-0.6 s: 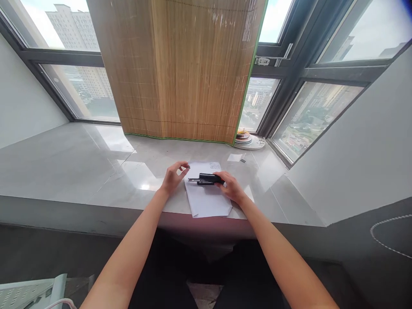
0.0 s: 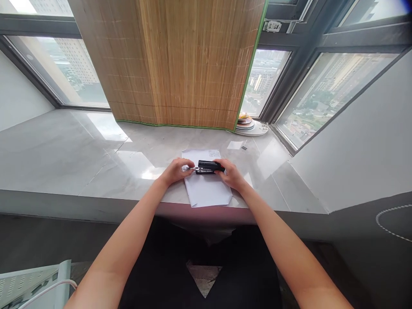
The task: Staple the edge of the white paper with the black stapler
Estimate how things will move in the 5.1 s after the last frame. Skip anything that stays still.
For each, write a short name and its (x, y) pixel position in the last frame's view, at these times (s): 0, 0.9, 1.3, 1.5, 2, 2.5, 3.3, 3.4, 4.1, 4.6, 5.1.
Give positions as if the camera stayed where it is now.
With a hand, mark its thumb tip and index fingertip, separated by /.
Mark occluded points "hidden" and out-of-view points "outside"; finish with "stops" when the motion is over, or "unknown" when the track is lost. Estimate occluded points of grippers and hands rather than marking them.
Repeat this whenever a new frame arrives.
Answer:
black stapler with orange button: (210, 167) (211, 175) (236, 149) (235, 153) (235, 155) (234, 155) (234, 155) (234, 155) (233, 156) (234, 154) (239, 151)
left hand: (192, 170)/(194, 169) (202, 172)/(194, 170) (199, 153)/(201, 152) (203, 152)/(203, 150) (204, 151)/(204, 152) (217, 168)/(225, 163) (217, 166)/(226, 162) (217, 166)/(226, 162) (217, 166)/(226, 162) (217, 165)/(225, 162) (219, 162)/(222, 160)
right hand: (216, 172)/(212, 164) (213, 176)/(211, 168) (238, 153)/(239, 147) (237, 155)/(233, 148) (235, 155)/(230, 148) (235, 155)/(227, 147) (234, 155)/(226, 147) (234, 155)/(226, 147) (233, 156)/(224, 149) (236, 155)/(227, 146) (241, 154)/(240, 146)

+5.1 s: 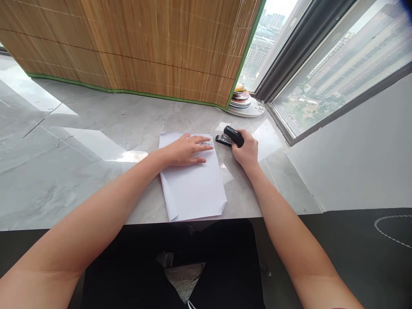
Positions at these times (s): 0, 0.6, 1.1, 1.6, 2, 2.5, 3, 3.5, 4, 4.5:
black stapler with orange button: (230, 137) (189, 152) (192, 155) (188, 150) (216, 151) (235, 157) (235, 157) (149, 151) (132, 151) (132, 151)
white paper: (192, 177) (190, 176) (190, 176) (190, 176) (217, 176) (233, 174) (233, 174) (147, 173) (134, 171) (134, 171)
left hand: (207, 155)/(210, 150) (140, 92)/(141, 121) (145, 98)/(141, 121) (146, 98)/(142, 120) (144, 99)/(141, 120) (144, 99)/(141, 120) (136, 101)/(134, 123) (74, 142)/(72, 134) stops
right hand: (234, 142)/(233, 132) (188, 159)/(191, 155) (244, 145)/(247, 153) (186, 158)/(186, 145) (216, 161)/(215, 157) (264, 148)/(262, 157) (227, 136)/(228, 128) (145, 131)/(148, 121) (189, 123)/(189, 131) (232, 135)/(230, 142)

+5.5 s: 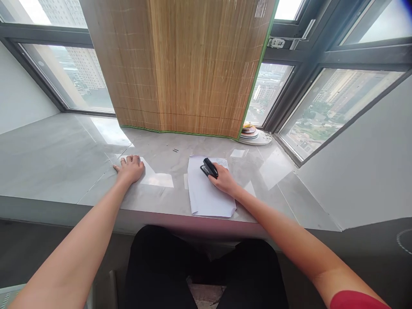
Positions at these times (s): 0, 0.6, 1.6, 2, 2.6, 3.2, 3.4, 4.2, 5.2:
black stapler with orange button: (210, 169) (207, 171) (211, 170) (211, 170) (193, 167) (202, 175) (211, 177) stops
small strip of staples: hidden hidden hidden hidden hidden (181, 166) hidden hidden (239, 153)
left hand: (140, 161)/(138, 157) (140, 162)/(138, 157) (201, 181)/(198, 170) (190, 161)/(192, 160) (173, 158)/(181, 156) (169, 152)/(185, 156) (166, 151)/(187, 154) (157, 157)/(156, 169) (178, 157)/(181, 155)
right hand: (210, 176)/(208, 168) (212, 173)/(207, 166) (225, 165)/(234, 173) (211, 173)/(210, 167) (195, 174)/(187, 175) (193, 169)/(192, 167) (179, 169)/(176, 171) (238, 153)/(236, 155) (238, 165)/(240, 169)

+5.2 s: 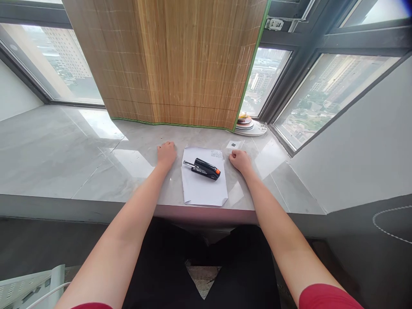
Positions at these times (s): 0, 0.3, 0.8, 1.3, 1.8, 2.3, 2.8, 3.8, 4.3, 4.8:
black stapler with orange button: (206, 169) (206, 169) (205, 169) (208, 162) (209, 163) (210, 163) (214, 160) (235, 146) (229, 153) (229, 151)
left hand: (173, 150)/(176, 147) (174, 151)/(176, 151) (184, 151)/(181, 148) (189, 152)/(192, 149) (197, 163)/(197, 161) (198, 165)/(198, 163) (197, 163)/(198, 162) (199, 152)/(201, 150) (200, 147)/(199, 149) (202, 150)/(203, 148)
right hand: (232, 157)/(234, 160) (232, 157)/(234, 160) (211, 174)/(208, 162) (210, 167)/(207, 159) (210, 168)/(207, 161) (212, 167)/(208, 160) (216, 164)/(213, 156) (235, 148)/(237, 143) (230, 155)/(229, 149) (226, 152)/(226, 147)

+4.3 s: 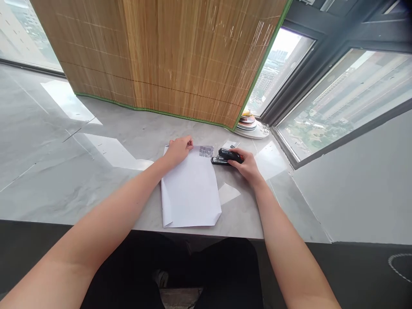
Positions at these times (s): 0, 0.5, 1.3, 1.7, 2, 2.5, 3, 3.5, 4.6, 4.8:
black stapler with orange button: (227, 157) (229, 155) (227, 156) (225, 156) (224, 156) (223, 156) (223, 156) (229, 152) (192, 174) (192, 174)
left hand: (193, 146)/(191, 148) (195, 150)/(196, 148) (210, 179)/(217, 167) (210, 178)/(217, 167) (210, 177)/(218, 168) (211, 176)/(218, 168) (210, 175)/(218, 168) (210, 175)/(217, 162) (165, 117)/(162, 132) (165, 118)/(160, 133)
right hand: (229, 160)/(228, 152) (225, 156)/(224, 150) (225, 156)/(219, 147) (224, 156)/(218, 147) (224, 156)/(217, 148) (224, 157)/(216, 150) (225, 156)/(217, 148) (232, 156)/(231, 148) (242, 152)/(246, 159) (234, 149)/(228, 153)

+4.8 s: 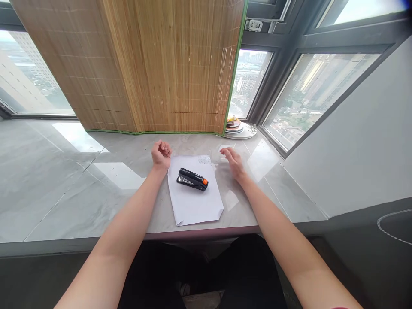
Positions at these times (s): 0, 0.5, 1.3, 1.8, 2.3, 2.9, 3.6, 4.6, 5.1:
black stapler with orange button: (192, 179) (200, 179) (235, 179) (235, 179) (207, 178) (152, 184) (152, 184) (190, 180) (196, 178)
white paper: (194, 191) (203, 189) (236, 188) (236, 188) (209, 189) (153, 196) (153, 196) (192, 191) (194, 193)
left hand: (163, 138)/(160, 151) (157, 134)/(162, 150) (182, 150)/(187, 156) (178, 144)/(182, 153) (151, 144)/(157, 149) (104, 181)/(105, 187) (104, 180)/(103, 185) (109, 178)/(111, 186) (173, 170)/(179, 173)
right hand: (223, 152)/(220, 157) (202, 178)/(197, 178) (257, 164)/(260, 169) (230, 153)/(227, 149) (194, 157)/(194, 148) (153, 154)/(155, 152) (173, 162)/(175, 166) (185, 186)/(186, 177) (200, 183)/(196, 177)

